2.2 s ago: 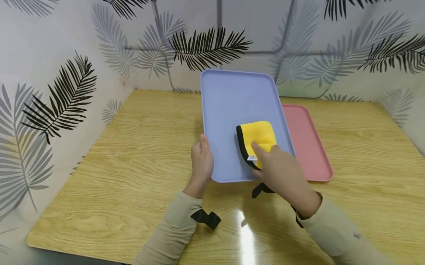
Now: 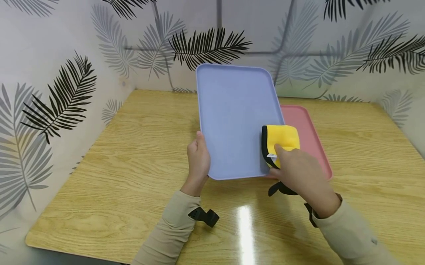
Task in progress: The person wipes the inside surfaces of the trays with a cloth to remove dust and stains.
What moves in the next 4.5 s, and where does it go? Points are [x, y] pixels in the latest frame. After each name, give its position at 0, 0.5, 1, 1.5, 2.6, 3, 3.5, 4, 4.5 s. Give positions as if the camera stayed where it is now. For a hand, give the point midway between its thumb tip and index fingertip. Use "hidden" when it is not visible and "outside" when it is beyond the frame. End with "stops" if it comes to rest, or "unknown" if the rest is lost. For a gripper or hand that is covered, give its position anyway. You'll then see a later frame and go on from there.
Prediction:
blue plastic tray: [240, 118] [242, 120] [242, 120] [242, 120] [238, 119] [236, 118] [230, 121] [223, 122] [210, 122]
yellow and black cloth: [281, 148] [249, 152] [228, 158] [231, 158] [283, 153] [284, 149] [293, 138] [297, 137] [298, 139]
left hand: [208, 134] [209, 134] [207, 140] [208, 139] [207, 135] [205, 136] [197, 138] [188, 137] [180, 132]
right hand: [270, 162] [242, 164] [226, 172] [231, 174] [276, 165] [277, 155] [287, 144] [290, 143] [291, 144]

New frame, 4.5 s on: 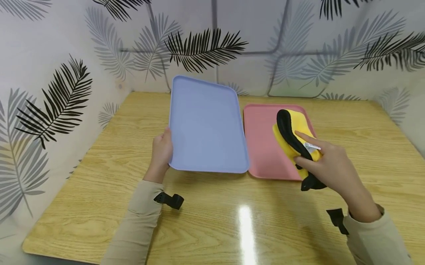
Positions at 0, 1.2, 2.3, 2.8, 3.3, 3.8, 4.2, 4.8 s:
blue plastic tray: [207, 124] [204, 130] [204, 133] stops
yellow and black cloth: [296, 139] [291, 143] [292, 144] [290, 147] [293, 147] [293, 153] [299, 152] [300, 154]
left hand: [177, 134] [175, 132] [175, 138] [172, 143] [172, 142] [195, 130] [233, 135] [242, 138]
right hand: [289, 144] [286, 146] [287, 148] [285, 151] [291, 154] [292, 158] [298, 157] [299, 158]

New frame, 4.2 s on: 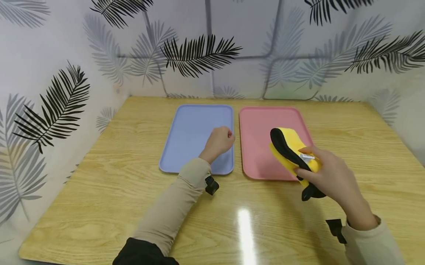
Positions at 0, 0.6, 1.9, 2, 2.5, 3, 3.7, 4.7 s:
pink plastic tray: [276, 141] [276, 141] [275, 137] [275, 136] [274, 135] [273, 131] [271, 140] [276, 153]
yellow and black cloth: [293, 153] [294, 154] [292, 157] [292, 157] [294, 153] [294, 144] [272, 117] [254, 103]
left hand: [229, 137] [238, 140] [244, 142] [243, 140] [245, 137] [239, 138] [233, 150] [235, 162]
right hand: [291, 158] [293, 159] [291, 161] [292, 161] [292, 155] [291, 148] [269, 124] [250, 111]

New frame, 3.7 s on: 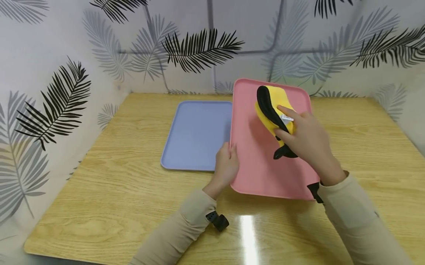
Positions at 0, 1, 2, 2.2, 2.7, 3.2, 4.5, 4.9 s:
pink plastic tray: [274, 136] [279, 150] [276, 147] [272, 143] [268, 140] [271, 143] [274, 142] [271, 141]
yellow and black cloth: [275, 113] [257, 99] [279, 100] [287, 101] [300, 106] [288, 102] [258, 104] [278, 107]
left hand: [236, 146] [238, 158] [234, 158] [233, 156] stops
right hand: [272, 120] [253, 107] [273, 108] [281, 109] [290, 113] [278, 111] [254, 114] [271, 116]

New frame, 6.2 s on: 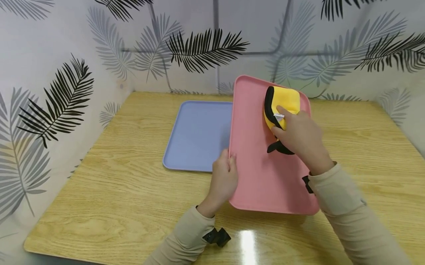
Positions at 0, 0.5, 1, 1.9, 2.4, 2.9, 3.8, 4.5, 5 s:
pink plastic tray: [274, 141] [279, 146] [280, 145] [267, 136] [267, 138] [270, 142] [266, 136] [257, 133] [257, 135]
yellow and black cloth: [282, 112] [255, 112] [258, 113] [298, 116] [291, 119] [266, 116] [260, 119] [288, 124] [271, 124]
left hand: [236, 155] [240, 157] [239, 156] [232, 150] [232, 153] [234, 154] [229, 152] [224, 147] [225, 149]
right hand: [271, 119] [250, 120] [255, 124] [287, 125] [279, 126] [256, 125] [255, 130] [277, 132] [260, 132]

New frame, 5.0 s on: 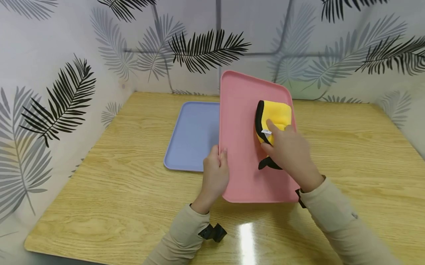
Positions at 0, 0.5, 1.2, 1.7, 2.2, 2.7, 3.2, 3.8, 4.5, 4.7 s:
pink plastic tray: [260, 135] [262, 137] [265, 136] [257, 132] [255, 131] [256, 133] [260, 134] [259, 131] [252, 126] [251, 128]
yellow and black cloth: [273, 125] [241, 126] [250, 127] [285, 130] [285, 132] [265, 132] [238, 135] [247, 134] [287, 139] [284, 140]
left hand: [227, 150] [227, 150] [226, 150] [221, 147] [221, 145] [224, 146] [225, 146] [222, 146] [219, 142] [220, 144]
right hand: [262, 133] [236, 136] [247, 138] [274, 138] [273, 138] [255, 139] [234, 146] [246, 149] [274, 146] [271, 147]

